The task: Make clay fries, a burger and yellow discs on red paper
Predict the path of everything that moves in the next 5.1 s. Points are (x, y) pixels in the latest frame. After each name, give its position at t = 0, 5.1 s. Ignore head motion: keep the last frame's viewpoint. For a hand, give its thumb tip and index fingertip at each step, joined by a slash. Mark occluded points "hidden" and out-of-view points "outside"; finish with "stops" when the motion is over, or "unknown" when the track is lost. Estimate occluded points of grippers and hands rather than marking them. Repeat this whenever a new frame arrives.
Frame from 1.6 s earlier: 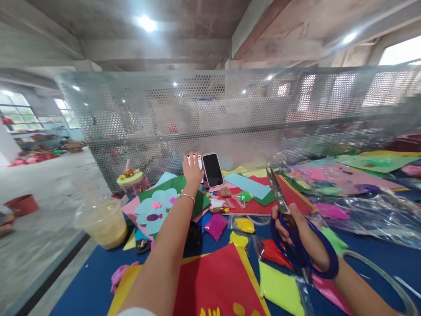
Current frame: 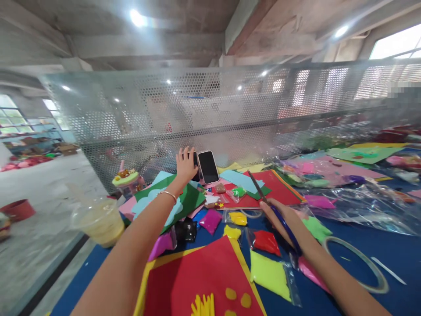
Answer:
left hand: (196, 167)/(194, 150) (158, 272)/(158, 297)

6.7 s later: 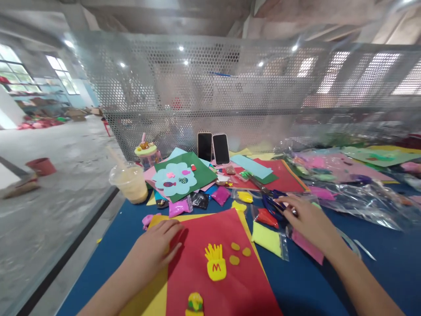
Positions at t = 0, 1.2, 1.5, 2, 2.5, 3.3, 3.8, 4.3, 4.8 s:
left hand: (178, 242)/(186, 232) (175, 207)/(180, 204) (187, 213)/(191, 210) (182, 225)/(188, 221) (175, 230)/(182, 226) (181, 243)/(194, 241) (189, 248)/(203, 242) (190, 244)/(202, 240) (191, 244)/(203, 241)
right hand: (286, 208)/(275, 203) (277, 197)/(281, 188) (277, 196)/(281, 186) (274, 195)/(278, 189) (275, 203)/(274, 194) (240, 222)/(232, 223) (224, 241)/(212, 242) (218, 243)/(207, 239) (217, 244)/(207, 240)

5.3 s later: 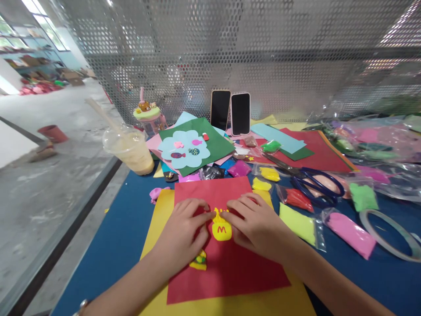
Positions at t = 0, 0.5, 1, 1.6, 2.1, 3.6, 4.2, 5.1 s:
left hand: (203, 222)/(218, 217) (203, 222)/(219, 217) (202, 223)/(219, 221) (203, 222)/(218, 221) (209, 227)/(224, 221) (188, 204)/(195, 198) (177, 199)/(180, 188) (177, 195)/(184, 189)
right hand: (235, 223)/(222, 217) (233, 224)/(220, 216) (234, 225)/(221, 219) (232, 226)/(220, 220) (241, 224)/(228, 220) (272, 194)/(262, 194) (264, 196)/(258, 183) (279, 177)/(270, 171)

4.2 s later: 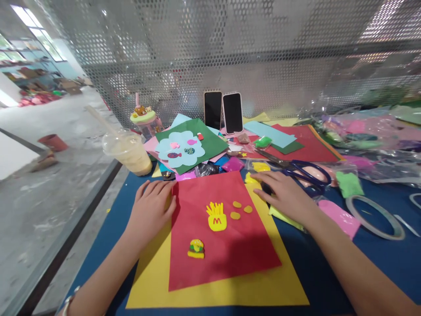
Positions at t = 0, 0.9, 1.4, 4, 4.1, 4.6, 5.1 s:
small bag of yellow clay: (261, 166) (263, 168) (244, 170) (221, 242) (239, 216) (262, 149) (266, 162)
left hand: (174, 196)/(177, 186) (173, 191)/(180, 186) (188, 197)/(190, 190) (200, 246)/(212, 242) (188, 218)/(197, 211) (175, 195)/(174, 181) (180, 192)/(181, 190)
right hand: (256, 189)/(251, 177) (269, 170)/(261, 166) (240, 173)/(236, 154) unknown

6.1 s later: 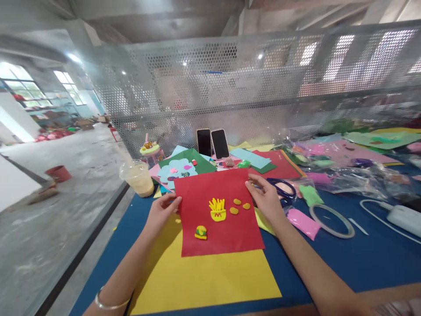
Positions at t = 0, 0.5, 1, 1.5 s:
red paper sheet with clay food: (218, 212) (210, 237) (213, 243) (216, 245)
left hand: (185, 198)/(182, 199) (184, 211)/(178, 214) (186, 220)/(179, 225) (186, 219)/(183, 223)
right hand: (246, 181)/(244, 178) (263, 177)/(260, 173) (259, 203)/(255, 197) (260, 203)/(254, 196)

